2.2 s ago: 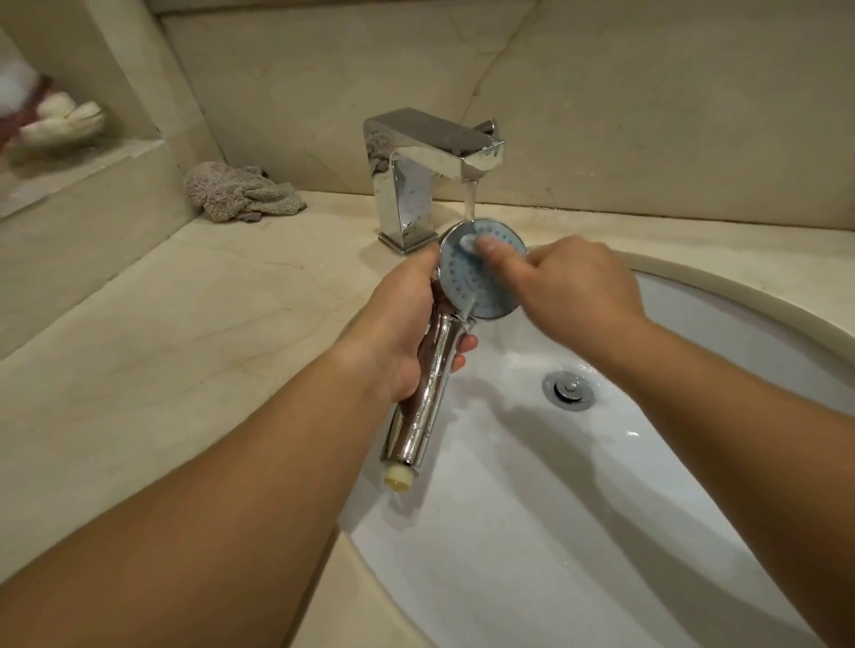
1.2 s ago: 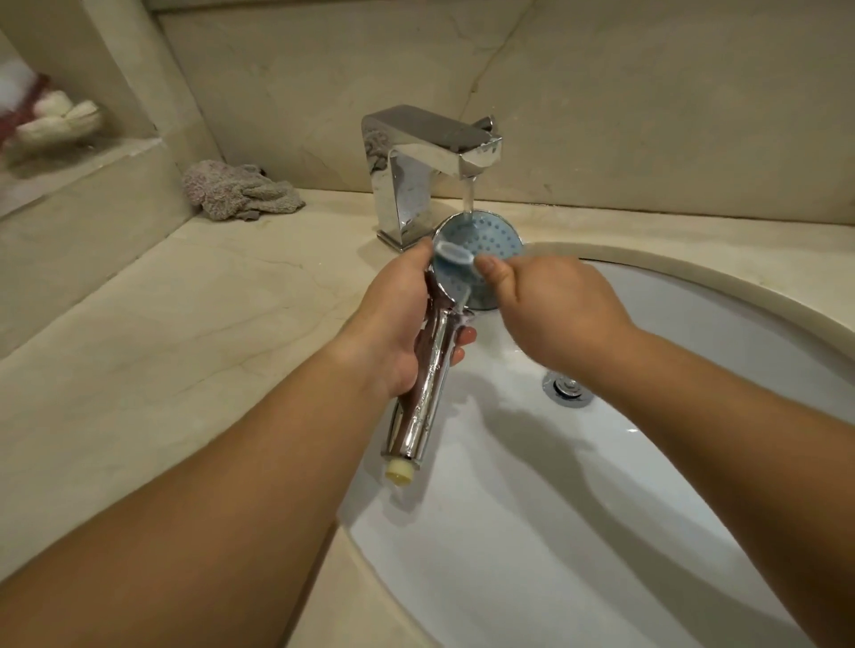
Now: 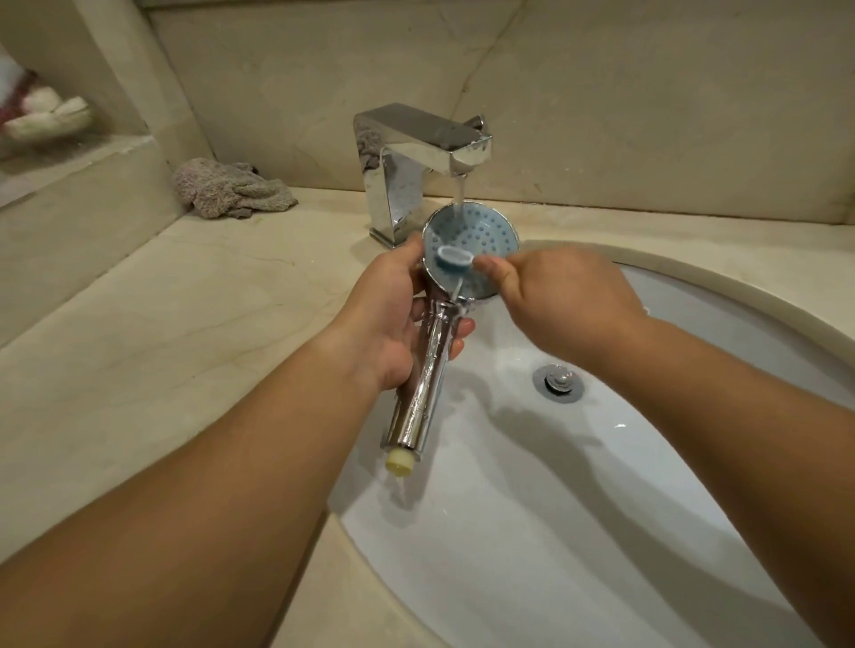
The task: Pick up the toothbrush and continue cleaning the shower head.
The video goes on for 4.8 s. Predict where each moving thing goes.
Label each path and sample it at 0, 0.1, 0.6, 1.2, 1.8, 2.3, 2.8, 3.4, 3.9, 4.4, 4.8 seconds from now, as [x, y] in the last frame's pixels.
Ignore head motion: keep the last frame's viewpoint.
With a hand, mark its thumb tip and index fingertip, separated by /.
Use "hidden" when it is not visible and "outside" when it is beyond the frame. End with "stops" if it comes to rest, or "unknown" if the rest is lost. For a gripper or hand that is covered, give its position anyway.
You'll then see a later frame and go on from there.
white toothbrush with blue bristles: [461, 258] [457, 271] [451, 246] [486, 215] [478, 231] [482, 251] [502, 243] [479, 281] [504, 223] [479, 218] [458, 244]
left hand: [435, 233]/[470, 281] [432, 233]/[470, 280] [444, 238]/[474, 283] [430, 235]/[469, 281] [419, 237]/[468, 276] [413, 230]/[468, 271] [413, 233]/[466, 275] [408, 228]/[462, 266] [422, 227]/[465, 276] [443, 252]/[474, 287] [442, 260]/[478, 283]
right hand: [473, 257]/[498, 298] [473, 264]/[505, 305] [471, 239]/[501, 293] [495, 218]/[518, 281] [501, 223]/[523, 284] [501, 253]/[512, 299] [514, 256]/[531, 300] [502, 268]/[529, 316] [522, 228]/[538, 285] [488, 217]/[512, 277] [477, 236]/[503, 288]

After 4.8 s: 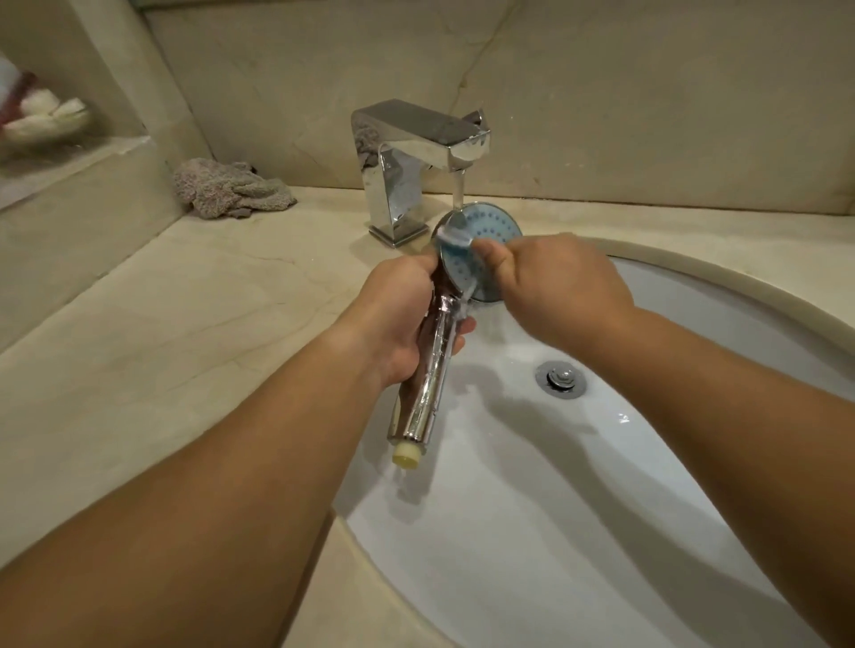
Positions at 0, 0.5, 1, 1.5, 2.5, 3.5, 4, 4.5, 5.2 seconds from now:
chrome shower head: [450, 298] [449, 291] [447, 289] [446, 289] [441, 292] [446, 296] [444, 299] [439, 295] [432, 300]
white toothbrush with blue bristles: [458, 240] [468, 242] [471, 247] [462, 269] [468, 244] [471, 208] [491, 202] [511, 220] [506, 220]
left hand: [442, 257]/[479, 279] [435, 247]/[470, 274] [423, 239]/[462, 270] [423, 235]/[463, 265] [419, 244]/[463, 268] [433, 241]/[468, 274] [425, 252]/[465, 275] [419, 247]/[460, 270] [395, 216]/[447, 262]
right hand: [477, 231]/[505, 284] [483, 242]/[500, 284] [484, 249]/[507, 285] [481, 263]/[507, 303] [491, 241]/[506, 281] [484, 205]/[510, 268] [500, 205]/[527, 270] [531, 213]/[562, 275] [526, 215]/[565, 275]

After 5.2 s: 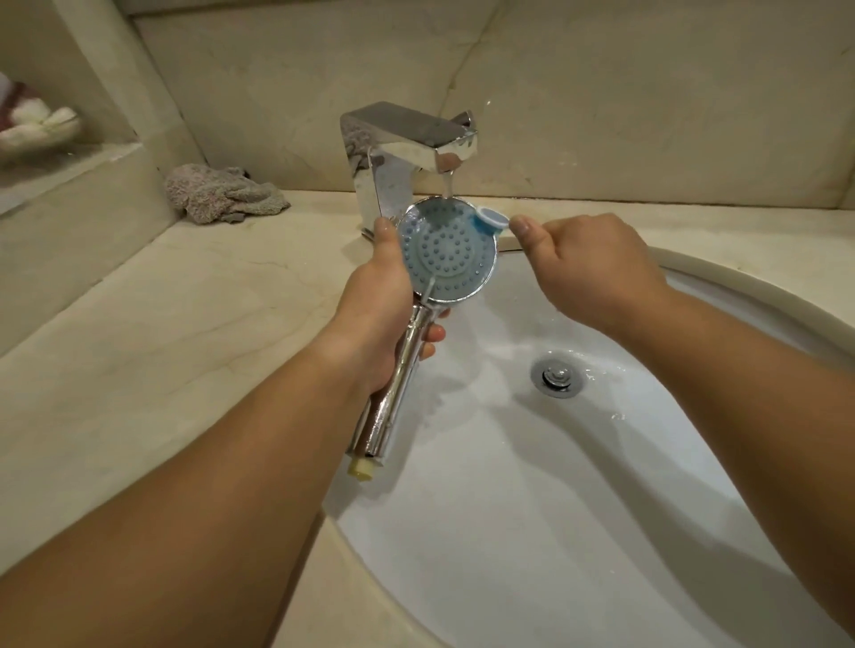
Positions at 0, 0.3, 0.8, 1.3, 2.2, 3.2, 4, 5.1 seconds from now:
white toothbrush with blue bristles: [497, 220] [480, 215] [484, 217] [488, 212] [473, 234] [473, 236] [468, 242] [439, 250]
left hand: [386, 219]/[439, 263] [389, 217]/[441, 263] [388, 214]/[439, 262] [381, 214]/[438, 255] [374, 213]/[433, 257] [374, 213]/[440, 258] [371, 212]/[438, 257] [424, 233]/[468, 268]
right hand: [517, 215]/[556, 274] [500, 214]/[534, 270] [503, 211]/[541, 272] [507, 215]/[529, 286] [486, 244]/[496, 308] [486, 247]/[500, 309] [483, 249]/[504, 307] [455, 243]/[479, 286]

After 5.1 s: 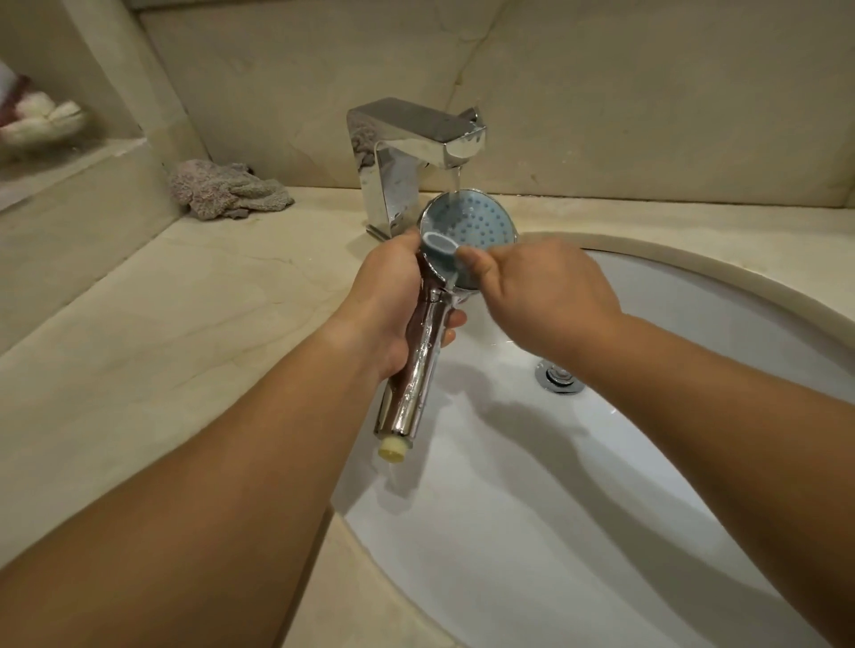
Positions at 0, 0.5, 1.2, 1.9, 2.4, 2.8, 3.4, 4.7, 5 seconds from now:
white toothbrush with blue bristles: [444, 246] [458, 227] [479, 208] [484, 213] [500, 233] [449, 204] [446, 232] [465, 232] [484, 214]
left hand: [429, 229]/[473, 264] [432, 227]/[469, 264] [424, 235]/[470, 268] [411, 233]/[462, 264] [416, 232]/[461, 270] [432, 227]/[473, 269] [422, 227]/[463, 261] [418, 224]/[467, 260] [412, 228]/[462, 263]
right hand: [461, 239]/[483, 282] [474, 224]/[503, 280] [490, 212]/[505, 274] [496, 219]/[520, 282] [519, 234]/[545, 299] [466, 200]/[494, 267] [461, 229]/[496, 288] [483, 233]/[499, 282] [490, 226]/[514, 287]

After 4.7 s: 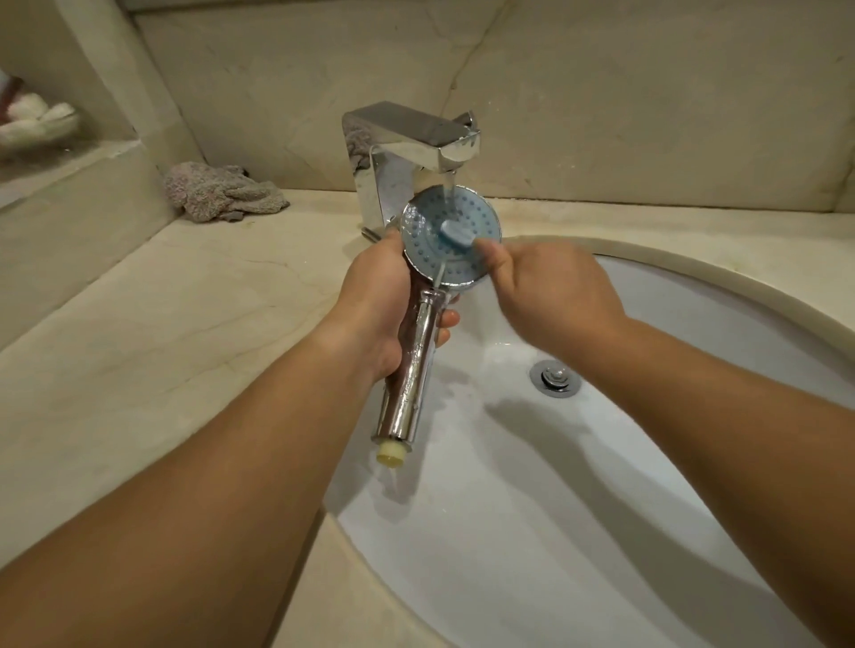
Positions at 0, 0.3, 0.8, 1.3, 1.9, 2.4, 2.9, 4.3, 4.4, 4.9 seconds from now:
white toothbrush with blue bristles: [461, 235] [479, 217] [457, 212] [478, 200] [452, 256] [457, 251] [449, 207] [493, 206] [472, 206] [539, 248]
right hand: [478, 236]/[495, 285] [485, 230]/[509, 290] [470, 210]/[503, 267] [495, 200]/[523, 269] [471, 253]/[502, 313] [472, 255]/[505, 313] [465, 208]/[496, 275] [511, 208]/[528, 276] [488, 208]/[511, 273] [511, 255]/[558, 295]

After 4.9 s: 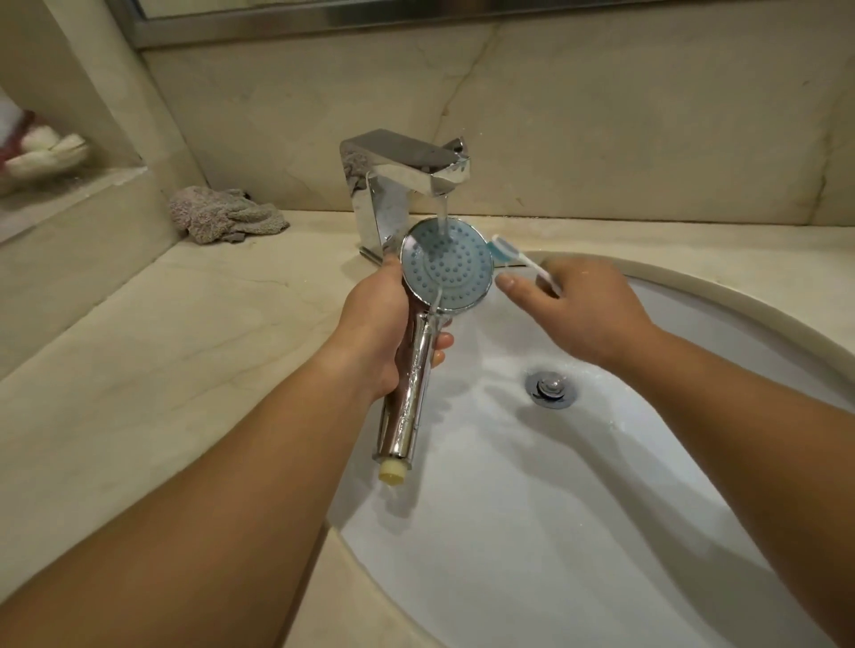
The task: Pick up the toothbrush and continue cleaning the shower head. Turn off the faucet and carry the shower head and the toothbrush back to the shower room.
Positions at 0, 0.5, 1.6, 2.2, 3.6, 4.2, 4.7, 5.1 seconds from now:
chrome shower head: [429, 313] [423, 326] [427, 321] [461, 310] [536, 277] [547, 278] [581, 251] [643, 139]
white toothbrush with blue bristles: [529, 265] [507, 175] [467, 134] [558, 307] [707, 181] [737, 203] [838, 152] outside
left hand: [405, 247]/[445, 285] [399, 262]/[440, 296] [402, 264]/[440, 298] [481, 325]/[478, 308] [528, 370]/[506, 341] [519, 361]/[511, 328] [546, 333]/[546, 297] [602, 267]/[586, 217]
right hand: [503, 272]/[549, 309] [504, 192]/[496, 225] [471, 158]/[450, 153] [529, 329]/[542, 346] [597, 178]/[617, 196] [617, 196]/[634, 226] [687, 145]/[703, 177] outside

